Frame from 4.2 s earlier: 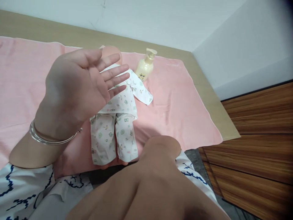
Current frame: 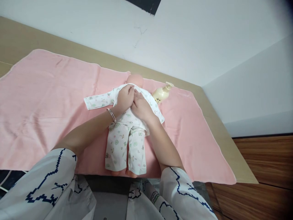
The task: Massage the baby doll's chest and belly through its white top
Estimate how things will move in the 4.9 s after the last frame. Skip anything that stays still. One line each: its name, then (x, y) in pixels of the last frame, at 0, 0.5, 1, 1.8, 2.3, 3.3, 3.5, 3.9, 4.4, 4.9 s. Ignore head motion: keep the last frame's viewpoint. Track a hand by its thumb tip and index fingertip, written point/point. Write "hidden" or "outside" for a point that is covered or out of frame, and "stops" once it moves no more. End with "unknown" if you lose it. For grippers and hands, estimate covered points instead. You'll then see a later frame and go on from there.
left hand: (132, 88)/(135, 90) (133, 87)/(135, 87) (132, 88)/(135, 88) (130, 95)/(132, 91) (133, 97)/(134, 93) (132, 98)/(133, 98) (132, 99)/(133, 96) (132, 98)/(133, 95) stops
right hand: (133, 100)/(127, 91) (131, 99)/(125, 91) (132, 97)/(129, 89) (134, 95)/(138, 91) (134, 100)/(135, 91) (136, 98)/(133, 94) (136, 97)/(135, 92) (137, 98)/(136, 96) (137, 100)/(135, 103) (139, 97)/(137, 93)

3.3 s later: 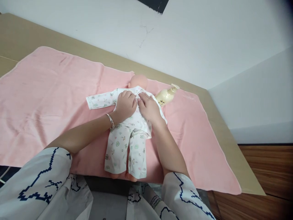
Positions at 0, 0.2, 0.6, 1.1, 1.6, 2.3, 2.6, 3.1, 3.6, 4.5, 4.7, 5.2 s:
left hand: (135, 99)/(136, 99) (134, 100)/(136, 97) (135, 99)/(136, 95) (134, 99)/(135, 93) (134, 99)/(135, 94) (135, 100)/(136, 95) (136, 104)/(138, 98) (134, 96)/(134, 93) (137, 101)/(137, 99) (137, 102)/(136, 98) (136, 102)/(136, 99) (136, 101)/(135, 93)
right hand: (139, 99)/(136, 94) (139, 98)/(138, 92) (140, 99)/(139, 97) (140, 101)/(138, 104) (142, 98)/(140, 94) (144, 98)/(141, 101) (145, 97)/(141, 97) (143, 99)/(140, 101) (142, 99)/(140, 99) (144, 98)/(142, 102) (144, 97)/(141, 100) (142, 98)/(138, 94)

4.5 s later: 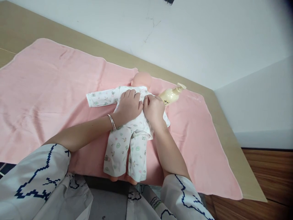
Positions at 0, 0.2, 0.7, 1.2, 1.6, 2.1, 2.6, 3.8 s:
left hand: (139, 101)/(139, 97) (139, 101)/(139, 97) (138, 100)/(138, 91) (138, 99)/(138, 91) (137, 99)/(138, 91) (138, 100)/(140, 98) (136, 100)/(136, 91) (136, 99)/(135, 88)
right hand: (147, 97)/(144, 101) (147, 96)/(144, 99) (145, 97)/(141, 93) (143, 97)/(141, 93) (145, 97)/(142, 99) (143, 97)/(142, 90) (141, 102)/(137, 97) (142, 99)/(146, 88)

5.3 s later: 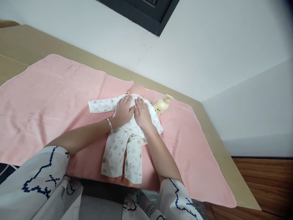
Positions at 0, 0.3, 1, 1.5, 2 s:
left hand: (132, 106)/(133, 97) (132, 106)/(134, 98) (131, 107)/(134, 99) (137, 117)/(142, 107) (156, 81)/(162, 85)
right hand: (135, 106)/(134, 100) (136, 107)/(134, 99) (135, 108)/(134, 99) (158, 107)/(161, 96) (168, 102)/(170, 93)

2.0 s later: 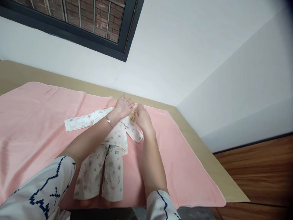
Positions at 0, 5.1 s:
left hand: (124, 96)/(132, 98) (118, 113)/(117, 107)
right hand: (137, 111)/(138, 104) (120, 117)/(107, 104)

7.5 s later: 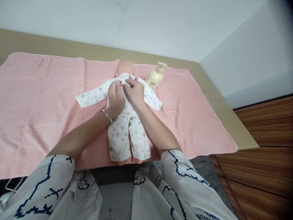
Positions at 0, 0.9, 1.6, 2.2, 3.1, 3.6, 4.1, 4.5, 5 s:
left hand: (117, 81)/(123, 84) (121, 81)/(124, 84) (120, 82)/(124, 84) (121, 84)/(126, 84) (131, 90)/(129, 84) (124, 92)/(123, 84) (123, 90)/(123, 83) (125, 90)/(124, 81) (127, 87)/(122, 79)
right hand: (125, 85)/(123, 80) (124, 83)/(122, 78) (124, 86)/(125, 81) (122, 87)/(121, 81) (129, 82)/(131, 75) (129, 84)/(128, 78) (128, 89)/(126, 91) (128, 87)/(127, 79) (129, 84)/(129, 77)

